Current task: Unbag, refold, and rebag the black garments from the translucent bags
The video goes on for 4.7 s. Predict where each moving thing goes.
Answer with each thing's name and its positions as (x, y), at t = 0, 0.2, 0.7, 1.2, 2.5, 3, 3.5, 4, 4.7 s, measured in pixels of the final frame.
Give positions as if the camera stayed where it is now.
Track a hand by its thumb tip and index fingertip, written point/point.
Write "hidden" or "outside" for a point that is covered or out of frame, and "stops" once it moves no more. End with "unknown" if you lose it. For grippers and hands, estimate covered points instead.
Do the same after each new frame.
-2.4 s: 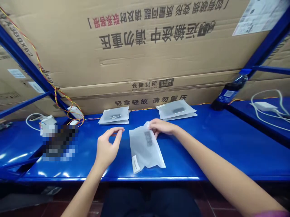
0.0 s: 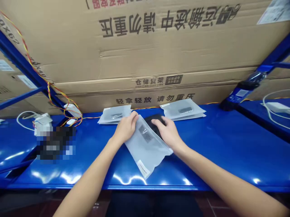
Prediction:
translucent zip bag: (147, 146) (133, 152) (103, 154) (95, 156) stops
black garment: (155, 124) (155, 135) (154, 144) (167, 146) (161, 158) (162, 160) (160, 155) (160, 154) (165, 162)
left hand: (138, 116)/(140, 120) (127, 119)/(128, 122) (133, 137)/(136, 134) (150, 155)/(159, 151) (128, 182)/(134, 186) (146, 150)/(148, 151) (149, 125)/(145, 127) (148, 128)/(144, 125) (144, 148)/(148, 149)
right hand: (151, 120)/(154, 124) (160, 127)/(165, 122) (155, 153)/(153, 151) (196, 141)/(192, 139) (219, 173)/(213, 175) (192, 149)/(185, 147) (176, 124)/(179, 126) (178, 126)/(183, 127) (198, 145)/(193, 145)

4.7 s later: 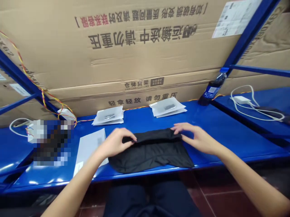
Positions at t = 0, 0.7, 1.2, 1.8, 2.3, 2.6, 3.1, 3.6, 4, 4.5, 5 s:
translucent zip bag: (91, 150) (91, 150) (91, 150) (91, 150) (91, 150) (91, 150) (91, 150) (93, 151) (119, 147) (132, 141) (132, 137)
black garment: (152, 151) (149, 153) (151, 147) (160, 143) (150, 147) (154, 146) (144, 146) (143, 152) (173, 145) (138, 166) (135, 150)
left hand: (133, 141)/(137, 142) (115, 167)/(119, 166) (129, 143)/(136, 140) (148, 175)/(153, 162) (137, 171)/(142, 165) (142, 168)/(146, 162) (114, 154)/(116, 150) (99, 156)/(108, 144) (114, 162)/(125, 149) (127, 161)/(146, 142) (124, 155)/(142, 142)
right hand: (177, 134)/(174, 135) (192, 152)/(188, 150) (173, 139)/(175, 138) (182, 121)/(184, 118) (171, 137)/(178, 138) (171, 135)/(177, 138) (130, 163)/(130, 155) (141, 177)/(136, 150) (174, 149)/(175, 134) (138, 159)/(130, 152) (134, 147)/(130, 141)

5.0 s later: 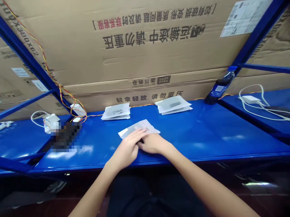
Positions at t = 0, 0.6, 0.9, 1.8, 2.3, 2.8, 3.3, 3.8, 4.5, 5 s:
translucent zip bag: (140, 130) (142, 139) (142, 138) (141, 111) (144, 110) stops
translucent zip bag: (116, 111) (116, 111) (116, 111) (116, 111) (118, 110) (133, 131) (137, 135) (141, 139) (134, 138) (127, 130)
left hand: (132, 145)/(149, 133) (132, 158)/(138, 154) (134, 157)/(138, 159) (127, 143)/(125, 135) (119, 120)/(119, 119) (141, 127)/(140, 130) (142, 115)/(138, 122) (140, 118)/(136, 123) (138, 115)/(134, 121) (130, 111)/(126, 117)
right hand: (140, 140)/(137, 135) (152, 149)/(145, 149) (142, 161)/(135, 160) (147, 113)/(138, 110) (145, 118)/(141, 118) (138, 117)/(141, 124) (140, 114)/(143, 121) (138, 116)/(145, 125) (136, 120)/(143, 129) (135, 125)/(138, 129)

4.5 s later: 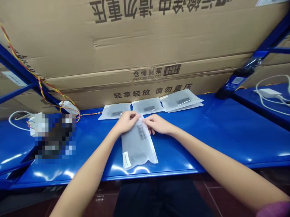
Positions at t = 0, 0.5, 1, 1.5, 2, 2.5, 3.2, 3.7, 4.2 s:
translucent zip bag: (138, 145) (128, 134) (135, 140) (136, 140) (138, 142) (117, 146) (96, 140) stops
black garment: hidden hidden hidden hidden hidden (158, 139) (169, 135) (163, 139) (163, 136)
left hand: (141, 115)/(136, 122) (131, 109)/(126, 116) (136, 114)/(131, 121) (136, 113)/(133, 120) (137, 114)/(133, 123) (115, 120)/(114, 119) (158, 144)/(158, 136) (148, 146)/(150, 137) (136, 137)/(135, 134)
right hand: (139, 121)/(148, 131) (138, 127)/(142, 132) (142, 128)/(142, 129) (137, 132)/(138, 129) (138, 130)/(140, 121) (158, 144)/(164, 127) (178, 121)/(174, 114) (174, 134)/(173, 128) (193, 125)/(194, 125)

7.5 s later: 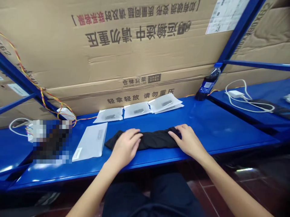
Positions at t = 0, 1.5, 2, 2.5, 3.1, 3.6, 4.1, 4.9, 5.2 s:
translucent zip bag: (91, 142) (91, 142) (98, 141) (132, 139) (130, 134) (136, 133) (138, 137) (129, 142) (133, 108)
black garment: (152, 140) (145, 141) (148, 153) (189, 147) (138, 154) hidden hidden hidden hidden
left hand: (137, 140)/(142, 136) (120, 150)/(125, 147) (100, 149)/(110, 138) (124, 154)/(137, 141) (130, 152)/(147, 133) (124, 152)/(134, 142) (128, 155)/(134, 153) (112, 153)/(116, 155) (114, 149)/(115, 143)
right hand: (170, 132)/(173, 132) (139, 152)/(138, 148) (149, 166)/(140, 145) (169, 146)/(174, 131) (136, 142)/(130, 140) (131, 139)/(129, 135) (140, 157)/(131, 154) (142, 146)/(131, 135) (137, 113)/(128, 109)

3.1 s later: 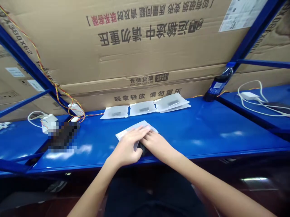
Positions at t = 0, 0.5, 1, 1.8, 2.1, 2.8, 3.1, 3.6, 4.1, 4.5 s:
translucent zip bag: (135, 130) (141, 130) (142, 133) (134, 138) (138, 106) (145, 106) stops
translucent zip bag with garment inside: (115, 112) (115, 112) (115, 112) (115, 112) (115, 112) (116, 112) (121, 126) (131, 145) (134, 144) (132, 140)
left hand: (135, 147)/(152, 130) (129, 146)/(139, 137) (133, 150)/(139, 148) (118, 147)/(121, 148) (120, 144)/(121, 138) (117, 117)/(119, 119) (132, 127)/(132, 130) (130, 119)/(123, 125) (136, 119)/(133, 125) (131, 115)/(129, 120)
right hand: (141, 139)/(134, 135) (136, 136)/(134, 131) (144, 152)/(136, 148) (147, 142)/(136, 131) (143, 110)/(134, 106) (138, 119)/(137, 122) (134, 120)/(137, 126) (132, 128)/(137, 129) (133, 121)/(139, 125) (130, 121)/(139, 127)

